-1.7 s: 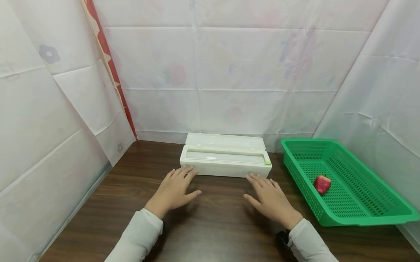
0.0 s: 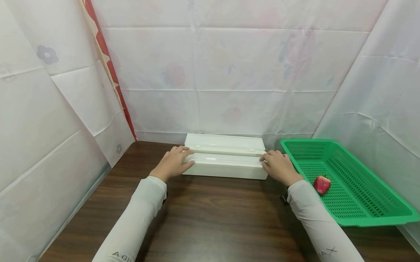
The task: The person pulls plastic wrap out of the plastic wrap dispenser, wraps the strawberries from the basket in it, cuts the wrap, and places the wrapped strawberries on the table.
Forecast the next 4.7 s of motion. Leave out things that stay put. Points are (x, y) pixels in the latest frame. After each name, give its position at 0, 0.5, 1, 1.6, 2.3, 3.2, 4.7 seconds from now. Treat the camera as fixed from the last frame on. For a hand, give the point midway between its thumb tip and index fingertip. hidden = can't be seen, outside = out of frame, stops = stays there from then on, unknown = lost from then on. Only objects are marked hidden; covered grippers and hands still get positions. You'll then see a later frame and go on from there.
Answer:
left hand: (189, 157) (188, 159) (188, 160) (187, 158) (188, 158) (189, 155) (187, 149)
right hand: (257, 163) (256, 163) (256, 162) (258, 163) (255, 161) (252, 161) (255, 153)

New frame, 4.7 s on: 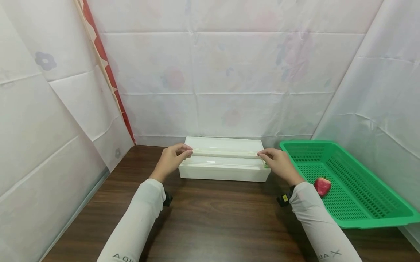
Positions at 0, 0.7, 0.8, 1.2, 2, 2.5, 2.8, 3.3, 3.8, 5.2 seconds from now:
clear plastic wrap sheet: (225, 158) (225, 156) (224, 156) (224, 156) (226, 154) (226, 151) (226, 151) stops
left hand: (186, 152) (185, 150) (185, 149) (185, 148) (184, 145) (183, 143) (182, 141) (181, 139) (180, 138) (178, 136)
right hand: (254, 155) (255, 152) (255, 151) (256, 150) (259, 147) (260, 145) (261, 144) (262, 142) (264, 142) (268, 140)

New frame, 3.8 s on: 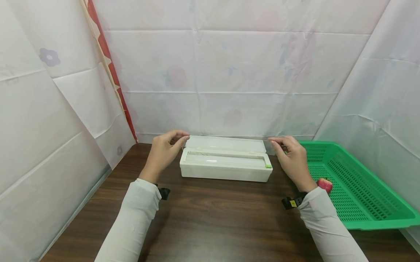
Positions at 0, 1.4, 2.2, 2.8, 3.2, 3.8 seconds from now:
right hand: (266, 142) (270, 140) (273, 139) (275, 139) stops

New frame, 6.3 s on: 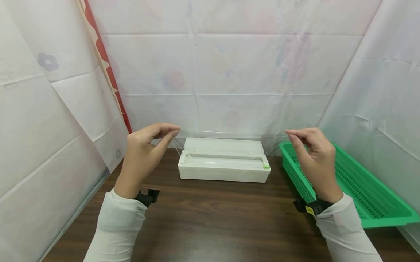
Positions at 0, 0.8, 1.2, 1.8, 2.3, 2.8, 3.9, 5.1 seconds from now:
clear plastic wrap sheet: (229, 144) (229, 144) (229, 144) (229, 144) (229, 145) (229, 145) (230, 146) (230, 153)
left hand: (172, 133) (170, 132) (169, 132) (167, 132) (167, 134) (166, 133) (164, 135) (160, 147)
right hand: (285, 135) (287, 134) (290, 134) (292, 135) (293, 135) (295, 133) (297, 136) (301, 146)

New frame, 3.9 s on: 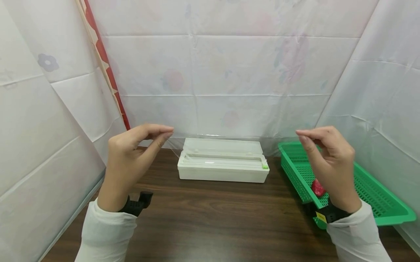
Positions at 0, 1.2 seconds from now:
left hand: (164, 135) (160, 147)
right hand: (295, 136) (299, 146)

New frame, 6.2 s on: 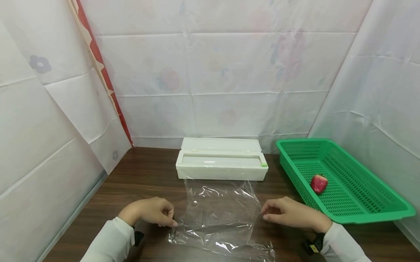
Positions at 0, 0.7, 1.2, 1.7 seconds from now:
left hand: (165, 225) (164, 237) (173, 206) (179, 196)
right hand: (258, 217) (258, 223) (259, 211) (273, 194)

